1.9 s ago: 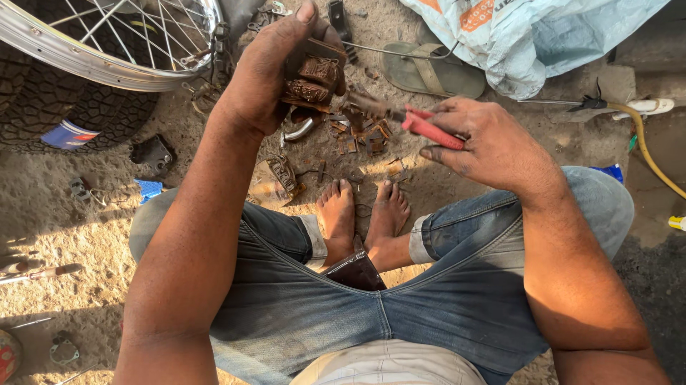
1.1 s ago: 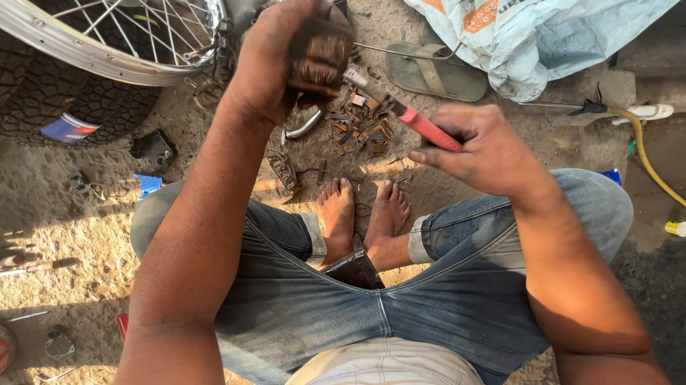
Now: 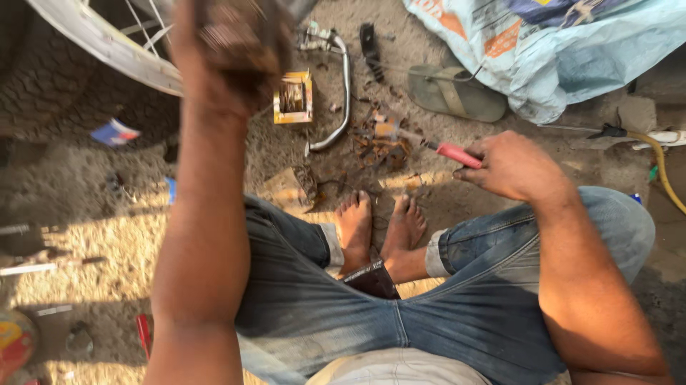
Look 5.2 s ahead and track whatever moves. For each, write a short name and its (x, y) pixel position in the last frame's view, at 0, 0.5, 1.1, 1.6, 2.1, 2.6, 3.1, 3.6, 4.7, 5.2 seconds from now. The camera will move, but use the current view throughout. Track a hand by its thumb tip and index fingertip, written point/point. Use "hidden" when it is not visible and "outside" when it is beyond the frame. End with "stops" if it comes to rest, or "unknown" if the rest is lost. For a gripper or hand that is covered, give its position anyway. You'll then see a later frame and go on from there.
small transformer with copper windings: (238, 32) (349, 77) (353, 77) (343, 72) (160, 26) (350, 90) (358, 89) (355, 91) (360, 100) (331, 109)
red-handled pliers: (439, 148) (432, 126) (432, 124) (426, 120) (484, 104) (435, 113) (437, 111) (438, 117) (441, 131) (411, 136)
left hand: outside/(248, 4) (333, 22)/(370, 38) (349, 33)/(374, 48) (325, 24)/(346, 37) outside/(201, 9) (336, 32)/(367, 51) (347, 32)/(372, 53) (345, 34)/(372, 58) (347, 38)/(374, 60) (303, 66)/(336, 64)
right hand: (461, 180)/(471, 164) (435, 164)/(444, 135) (433, 168)/(452, 158) (436, 155)/(452, 148) (454, 137)/(470, 128) (424, 149)/(436, 115) (431, 140)/(443, 111) (431, 148)/(445, 117) (427, 172)/(435, 154) (407, 177)/(408, 152)

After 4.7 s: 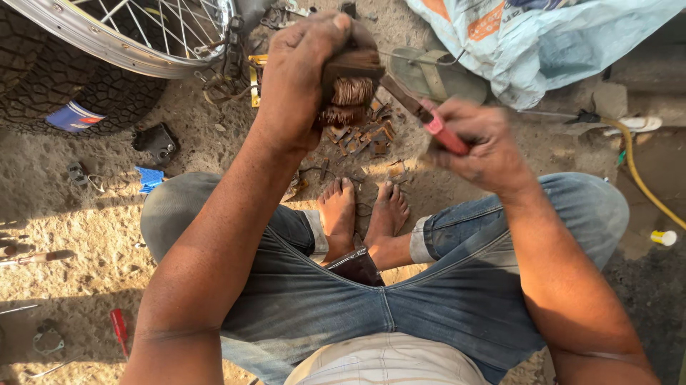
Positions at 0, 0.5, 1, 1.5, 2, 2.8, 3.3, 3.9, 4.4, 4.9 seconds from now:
small transformer with copper windings: (350, 88) (319, 97) (323, 95) (330, 91) (322, 97) (347, 98) (380, 101) (374, 66) stops
red-handled pliers: (432, 121) (402, 125) (393, 141) (402, 129) (396, 129) (425, 123) (457, 98) (429, 114) (476, 80) (445, 109)
left hand: (336, 21)/(364, 45) (289, 50)/(324, 48) (291, 49)/(326, 53) (311, 34)/(338, 55) (308, 42)/(321, 54) (338, 76)/(367, 69) (381, 67)/(391, 72) (366, 41)/(370, 42) (362, 43)/(367, 40) (352, 38)/(357, 40)
right hand: (418, 162)/(425, 144) (398, 168)/(398, 142) (392, 180)/(400, 166) (398, 158)/(401, 140) (396, 166)/(392, 145) (423, 146)/(446, 140) (461, 123)/(477, 104) (434, 134)/(445, 133) (443, 116)/(455, 113) (435, 128)/(451, 119)

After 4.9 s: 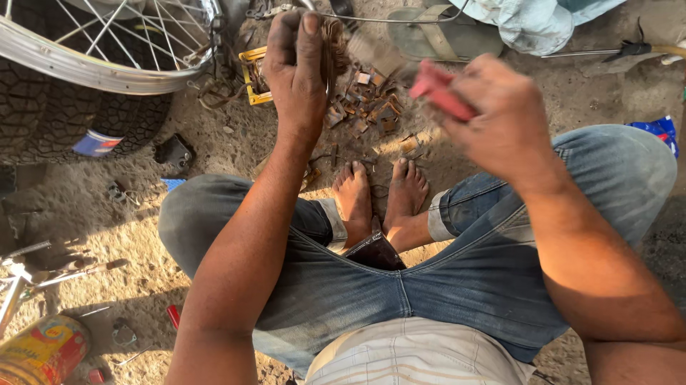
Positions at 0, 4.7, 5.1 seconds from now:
small transformer with copper windings: (333, 53) (219, 67) (227, 38)
red-handled pliers: (426, 82) (371, 124) (352, 85)
left hand: (305, 27)/(315, 27) (146, 30)/(176, 66) (156, 21)/outside
right hand: (418, 105)/(434, 92) (393, 139)/(398, 132) (362, 126)/(371, 111)

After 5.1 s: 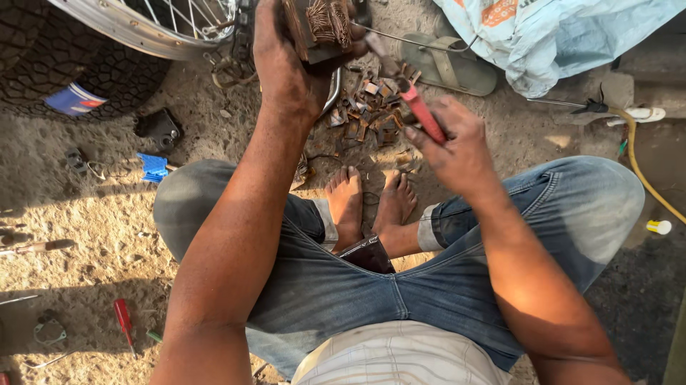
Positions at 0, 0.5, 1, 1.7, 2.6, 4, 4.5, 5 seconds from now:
small transformer with copper windings: (322, 24) (359, 40) (365, 61) (365, 62) (371, 50) (329, 42) (349, 63) (340, 39)
red-handled pliers: (408, 93) (443, 81) (442, 77) (439, 83) (454, 82) (435, 127) (429, 109) (401, 115)
left hand: outside outside/(370, 31) (351, 13)/(370, 56) (365, 19)/(375, 42) outside outside (335, 4)/(370, 25) (310, 18)/(332, 7)
right hand: (410, 132)/(419, 120) (432, 121)/(442, 96) (452, 106)/(456, 85) (458, 105)/(466, 97) (461, 127)/(463, 102) (451, 157)/(455, 136) (437, 143)/(443, 116) (409, 151)/(397, 144)

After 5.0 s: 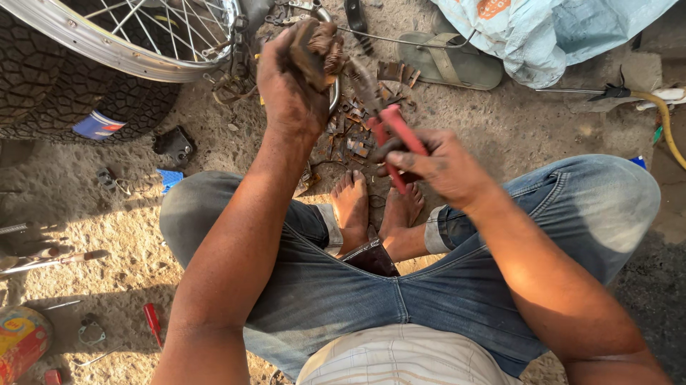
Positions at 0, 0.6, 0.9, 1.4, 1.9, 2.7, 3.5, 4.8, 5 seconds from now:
small transformer with copper windings: (318, 51) (318, 30) (340, 32) (346, 36) (343, 40) (348, 41) (242, 32) (339, 88) (340, 93)
red-handled pliers: (384, 120) (380, 122) (375, 124) (381, 123) (382, 121) (383, 119) (335, 184) (415, 95) (425, 89)
left hand: (286, 35)/(308, 21) (280, 16)/outside (308, 24)/outside (317, 29)/outside (319, 32)/outside (324, 36)/(327, 12) (198, 16)/(222, 12) (334, 38)/(349, 73) (338, 42)/(341, 81)
right hand: (394, 156)/(384, 149) (392, 161)/(377, 156) (391, 163)/(375, 162) (405, 155)/(383, 163) (407, 153)/(384, 162) (406, 151)/(386, 160) (344, 198)/(331, 206) (430, 118)/(432, 103) (434, 117)/(435, 102)

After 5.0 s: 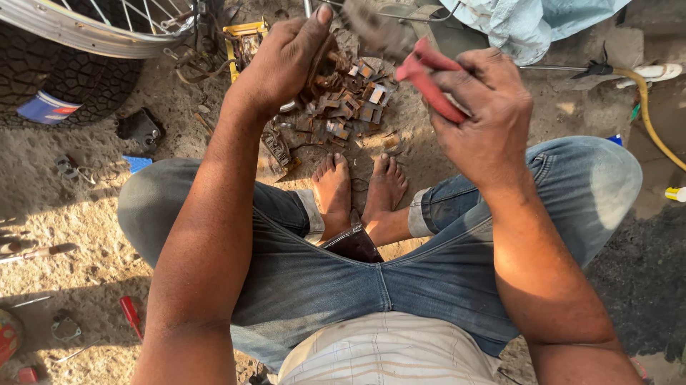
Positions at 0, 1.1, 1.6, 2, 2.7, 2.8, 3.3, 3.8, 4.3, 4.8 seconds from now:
small transformer with copper windings: (325, 68) (313, 32) (296, 39) (300, 44) (242, 24) (270, 21) (391, 51) (359, 33) (348, 43) (351, 35)
red-handled pliers: (416, 64) (416, 70) (427, 72) (393, 101) (412, 108) (412, 97) (436, 48) (468, 51) (434, 63) (471, 41)
left hand: (321, 10)/(325, 55) outside outside outside/(319, 4) outside outside (384, 73)/(397, 24) (359, 70)/outside (352, 76)/outside (351, 78)/outside
right hand: (425, 95)/(427, 78) (424, 112)/(425, 98) (435, 118)/(424, 88) (406, 140)/(408, 112) (435, 144)/(439, 118) (421, 140)/(428, 120) (407, 106)/(403, 91) (479, 72)/(470, 49) (467, 76)/(463, 61) (463, 72)/(454, 60)

